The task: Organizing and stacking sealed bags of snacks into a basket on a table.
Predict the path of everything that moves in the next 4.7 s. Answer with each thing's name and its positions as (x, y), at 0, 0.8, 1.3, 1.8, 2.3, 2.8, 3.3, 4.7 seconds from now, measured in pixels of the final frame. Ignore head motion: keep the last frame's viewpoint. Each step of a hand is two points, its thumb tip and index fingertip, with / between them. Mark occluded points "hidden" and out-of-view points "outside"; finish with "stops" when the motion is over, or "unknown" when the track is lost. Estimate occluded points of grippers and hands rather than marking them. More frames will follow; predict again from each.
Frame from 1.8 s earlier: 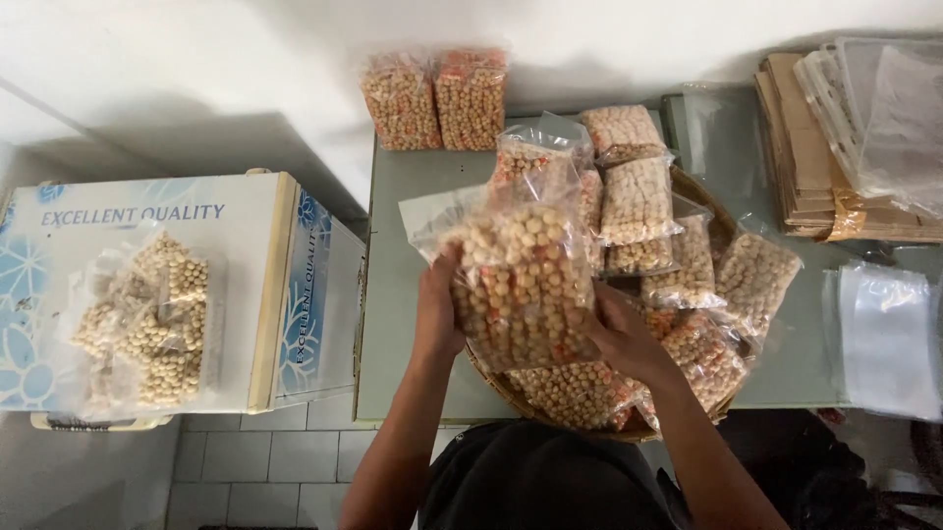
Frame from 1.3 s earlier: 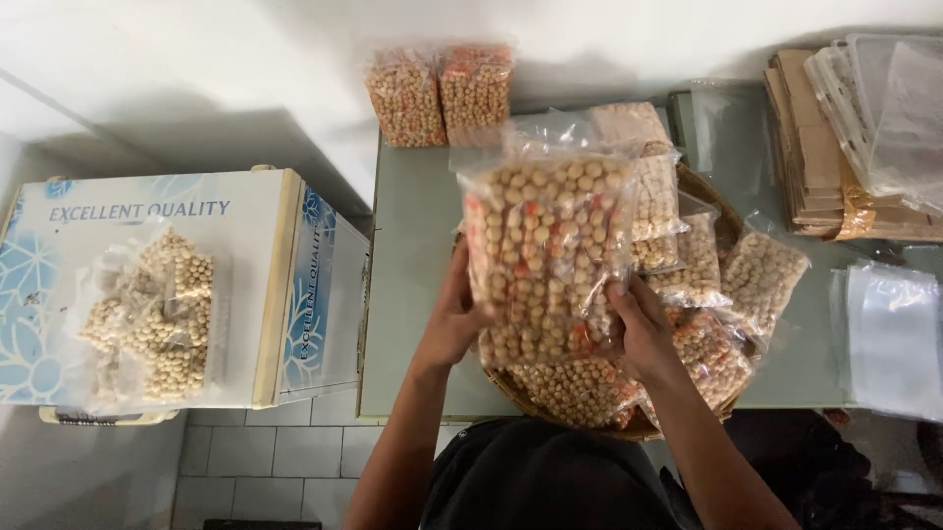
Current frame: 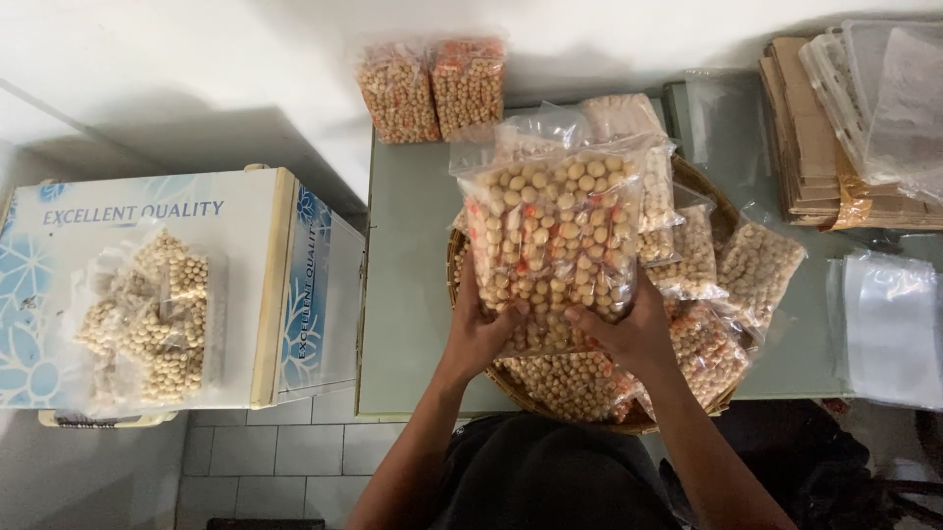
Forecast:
clear bag of beige and orange snack balls: (554, 250) (534, 246) (538, 243) (539, 242) (530, 241) (524, 244) (610, 249) (526, 296)
left hand: (536, 302)/(483, 230) (481, 283)/(466, 235) (539, 321)/(479, 224) (502, 309)/(476, 225) (496, 308)/(471, 224) (511, 302)/(463, 234) (547, 343)/(562, 283) (486, 310)/(492, 281)
right hand: (573, 318)/(597, 258) (588, 323)/(585, 250) (572, 326)/(582, 260) (576, 334)/(583, 267) (568, 322)/(576, 255) (545, 312)/(589, 228) (559, 337)/(571, 275) (545, 310)/(552, 298)

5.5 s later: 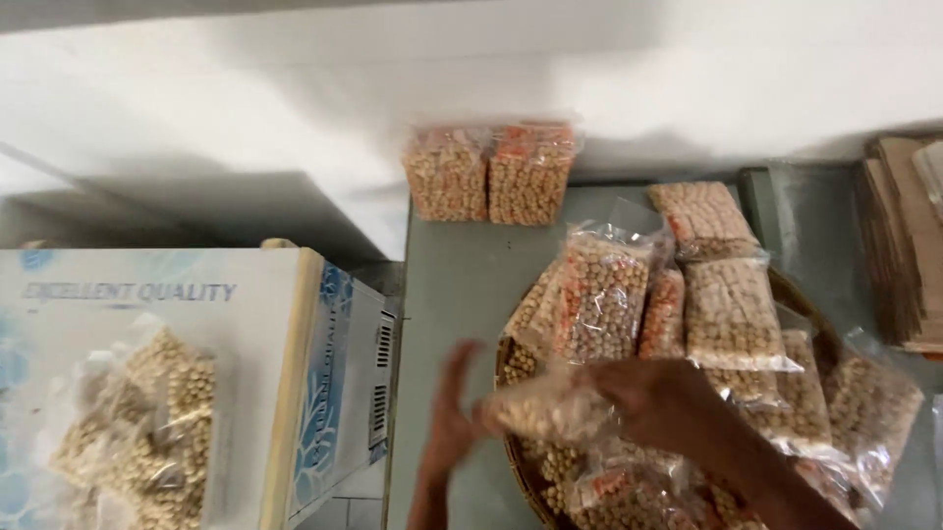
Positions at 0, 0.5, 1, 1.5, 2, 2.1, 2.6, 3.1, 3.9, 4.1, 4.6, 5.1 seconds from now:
clear bag of beige and orange snack balls: (548, 408) (619, 163) (521, 198) (449, 199) stops
clear bag of beige and orange snack balls: (634, 501) (634, 501) (634, 501) (634, 501) (634, 501) (634, 501) (634, 501) (634, 501) (635, 507) (628, 468) (646, 477) (645, 476)
left hand: (502, 413)/(475, 351) (486, 430)/(432, 369) (487, 423)/(432, 365) (485, 421)/(431, 363) (484, 421)/(430, 363) (485, 422)/(431, 364) (487, 428)/(432, 367) (481, 425)/(438, 372) outside/(596, 458) outside/(593, 433) outside/(662, 487) outside/(652, 491)
right hand: (617, 392)/(579, 374) (651, 178)/(669, 150) (546, 200)/(531, 162) (451, 198)/(447, 181) (453, 173)/(413, 164) (458, 186)/(416, 174) (564, 352)/(551, 326) (640, 515)/(674, 461) outside (701, 524)/(722, 520) outside/(739, 489) outside/(738, 481)

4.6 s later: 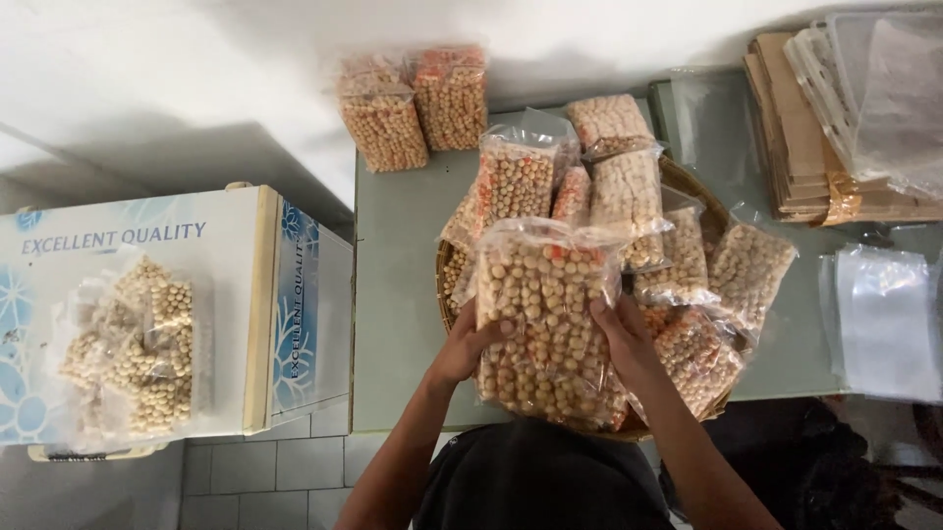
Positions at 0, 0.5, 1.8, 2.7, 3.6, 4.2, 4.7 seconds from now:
left hand: (510, 323)/(520, 283) (508, 332)/(512, 286) (528, 330)/(508, 276) (512, 320)/(508, 276) (514, 311)/(515, 280) (528, 323)/(520, 284) (502, 288)/(513, 323)
right hand: (595, 301)/(586, 286) (590, 307)/(593, 288) (569, 322)/(591, 310) (581, 309)/(597, 307) (588, 306)/(592, 289) (581, 318)/(589, 299) (598, 290)/(589, 283)

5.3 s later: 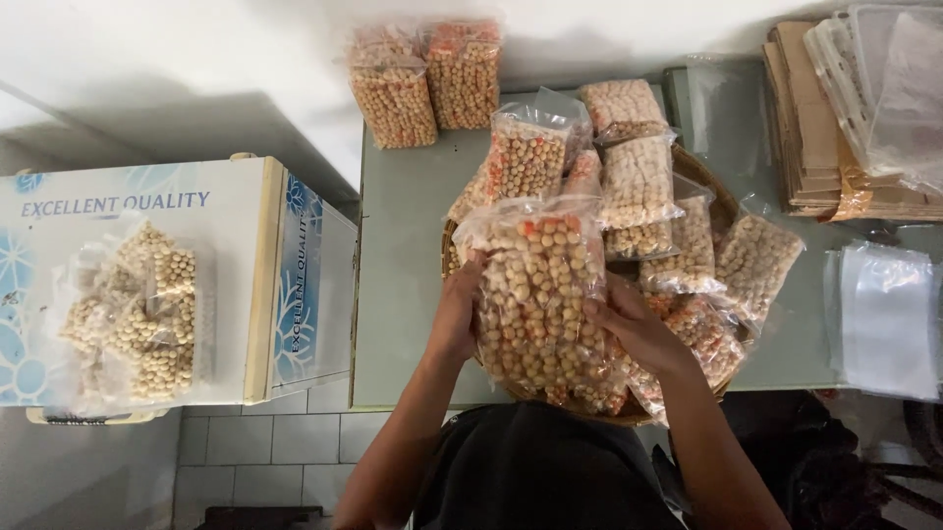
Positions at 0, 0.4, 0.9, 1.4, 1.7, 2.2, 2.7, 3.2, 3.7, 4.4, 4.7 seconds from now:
clear bag of beige and orange snack balls: (542, 302) (554, 284) (545, 278) (564, 262) (555, 258) (534, 238) (584, 263) (550, 267) (548, 265) (503, 296) (461, 259)
left hand: (492, 259)/(494, 275) (526, 297)/(496, 232) (517, 299)/(485, 236) (542, 332)/(508, 238) (524, 312)/(495, 230) (529, 301)/(486, 219) (550, 317)/(555, 273) (538, 311)/(511, 250) (513, 288)/(502, 240) (498, 333)/(493, 304) (427, 305)/(400, 264)
right hand: (587, 302)/(575, 282) (608, 277)/(594, 271) (576, 301)/(587, 273) (592, 295)/(605, 257) (597, 324)/(600, 249) (536, 325)/(590, 228) (594, 279)/(576, 285) (589, 281)/(580, 275) (578, 282)/(580, 259) (517, 329)/(504, 261) (483, 256)/(468, 231)

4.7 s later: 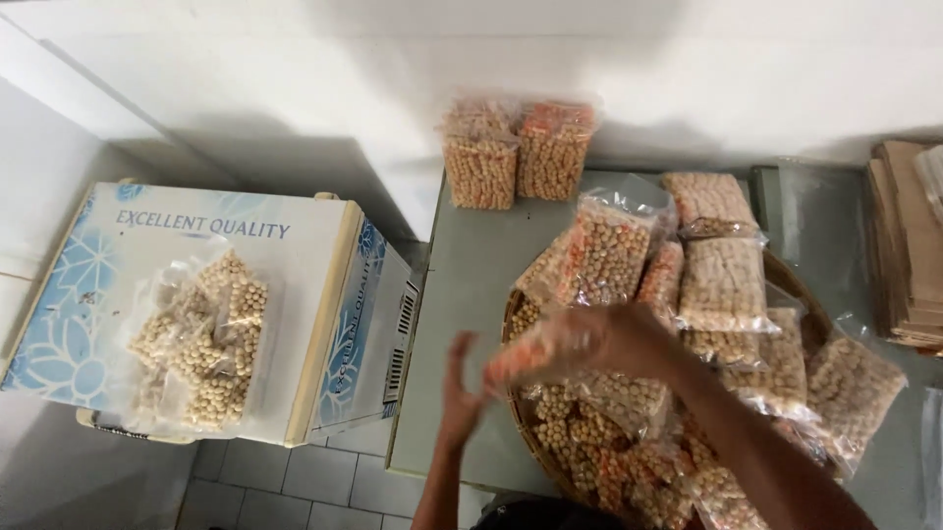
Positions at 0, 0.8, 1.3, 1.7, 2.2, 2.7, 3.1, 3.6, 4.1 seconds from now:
clear bag of beige and orange snack balls: (542, 350) (548, 170) (545, 170) (553, 177) stops
clear bag of beige and orange snack balls: (660, 283) (660, 283) (660, 283) (660, 283) (660, 283) (660, 283) (669, 282) (684, 304) (748, 352)
clear bag of plain beige snack balls: (622, 395) (622, 395) (622, 395) (622, 395) (622, 395) (622, 395) (622, 395) (622, 395) (664, 401)
left hand: (498, 391)/(470, 337) (495, 427)/(452, 366) (494, 429)/(452, 367) (494, 430)/(453, 366) (496, 430)/(458, 363) (492, 433)/(457, 364) (494, 434)/(452, 366) (495, 429)/(454, 364) (524, 371)/(503, 354)
right hand: (569, 355)/(556, 324) (564, 171)/(542, 144) (555, 163)/(544, 136) (604, 198)/(608, 168) (611, 399)/(629, 351) (626, 324)/(655, 287) (635, 321)/(649, 283) (677, 324)/(689, 297) (781, 396)/(784, 380)

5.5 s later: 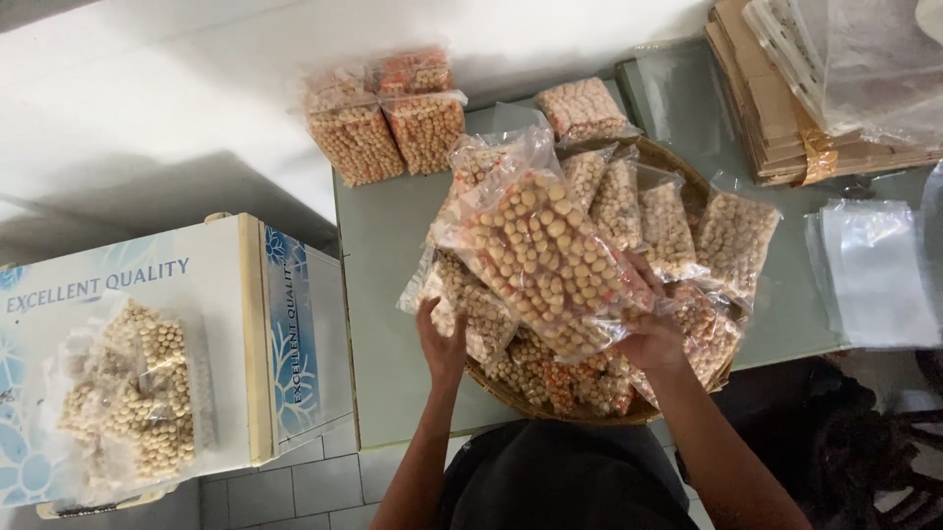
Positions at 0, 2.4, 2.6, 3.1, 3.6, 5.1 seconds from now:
clear bag of beige and orange snack balls: (542, 253) (492, 267) (503, 278) (513, 293) (526, 299) (520, 305)
clear bag of plain beige snack balls: (461, 302) (419, 297) stops
left hand: (463, 307)/(436, 297) (461, 261)/(455, 237) (463, 280)/(454, 260) (482, 288)/(471, 273) (478, 279)/(494, 270) (478, 286)/(478, 284)

